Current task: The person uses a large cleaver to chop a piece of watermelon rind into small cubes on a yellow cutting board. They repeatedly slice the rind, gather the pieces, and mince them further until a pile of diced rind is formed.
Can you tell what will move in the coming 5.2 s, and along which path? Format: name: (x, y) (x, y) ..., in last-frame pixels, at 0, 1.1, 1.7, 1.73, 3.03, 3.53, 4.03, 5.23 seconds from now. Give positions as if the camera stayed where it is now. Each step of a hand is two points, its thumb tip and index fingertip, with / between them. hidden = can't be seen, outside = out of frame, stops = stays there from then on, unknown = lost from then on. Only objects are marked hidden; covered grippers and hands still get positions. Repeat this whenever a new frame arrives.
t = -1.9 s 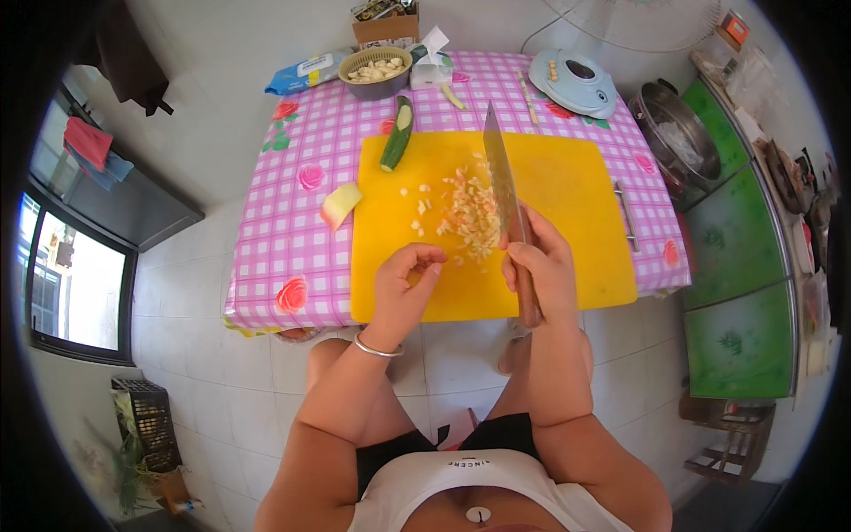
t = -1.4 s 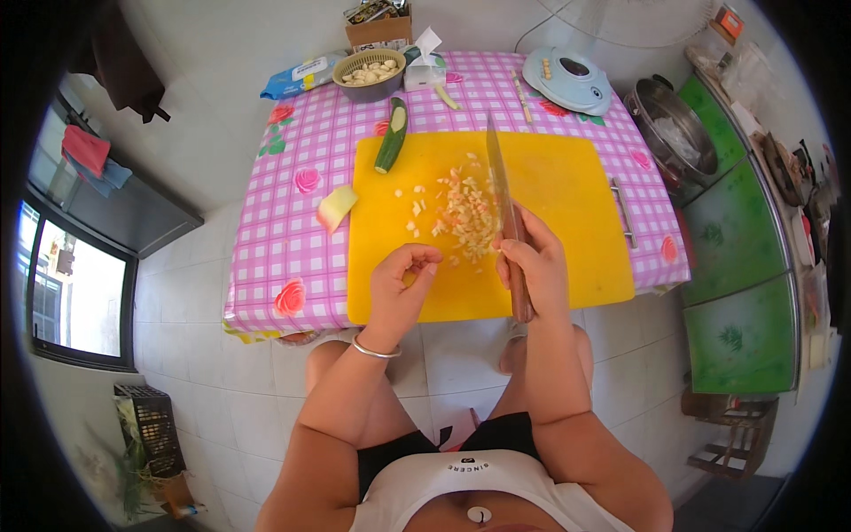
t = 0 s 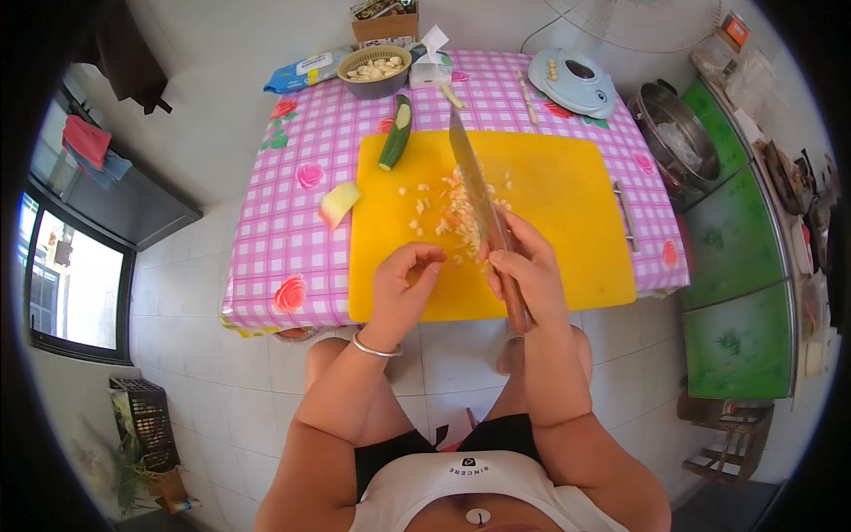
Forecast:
right hand: (491, 256)/(487, 210) (488, 262)/(480, 215) (485, 258)/(478, 213) (486, 259)/(479, 213) (504, 248)/(505, 203) (504, 249)/(500, 204) (492, 254)/(484, 210) (496, 262)/(492, 210)

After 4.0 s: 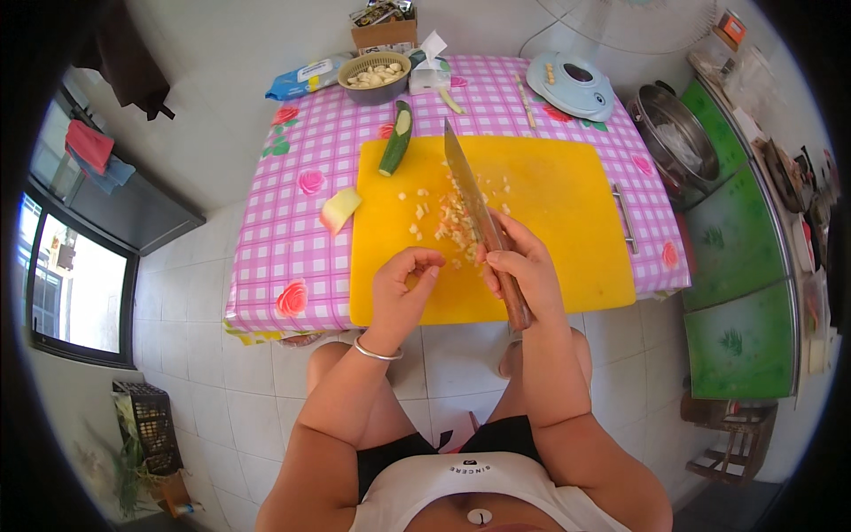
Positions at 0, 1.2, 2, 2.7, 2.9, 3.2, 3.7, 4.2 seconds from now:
right hand: (491, 258)/(483, 214) (495, 265)/(491, 215) (487, 260)/(484, 214) (489, 258)/(491, 212) (486, 258)/(489, 212) (495, 260)/(496, 209) (484, 262)/(486, 212) (480, 274)/(476, 221)

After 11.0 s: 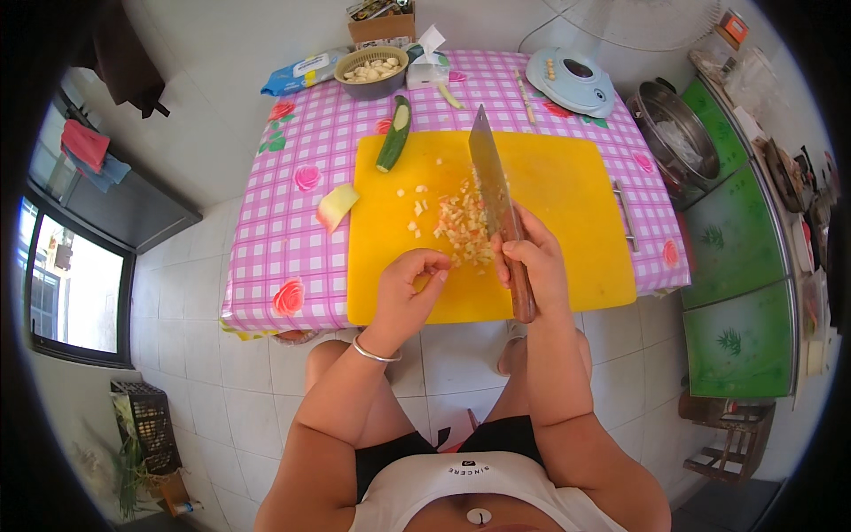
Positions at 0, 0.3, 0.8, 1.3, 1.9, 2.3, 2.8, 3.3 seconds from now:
cleaver with wooden handle: (501, 210) (510, 214) (509, 216) (528, 211) (531, 210) (511, 200) (493, 209) (473, 229)
left hand: (442, 275)/(445, 263) (442, 275)/(444, 264) (445, 274)/(444, 263) (446, 276)/(445, 264) (445, 276)/(445, 262) (461, 290)/(471, 237) (492, 300)/(454, 217) (467, 266)/(407, 192)
right hand: (508, 247)/(499, 201) (517, 259)/(510, 206) (517, 253)/(510, 204) (532, 250)/(525, 201) (538, 242)/(530, 200) (559, 257)/(529, 227) (547, 273)/(504, 229) (539, 299)/(491, 242)

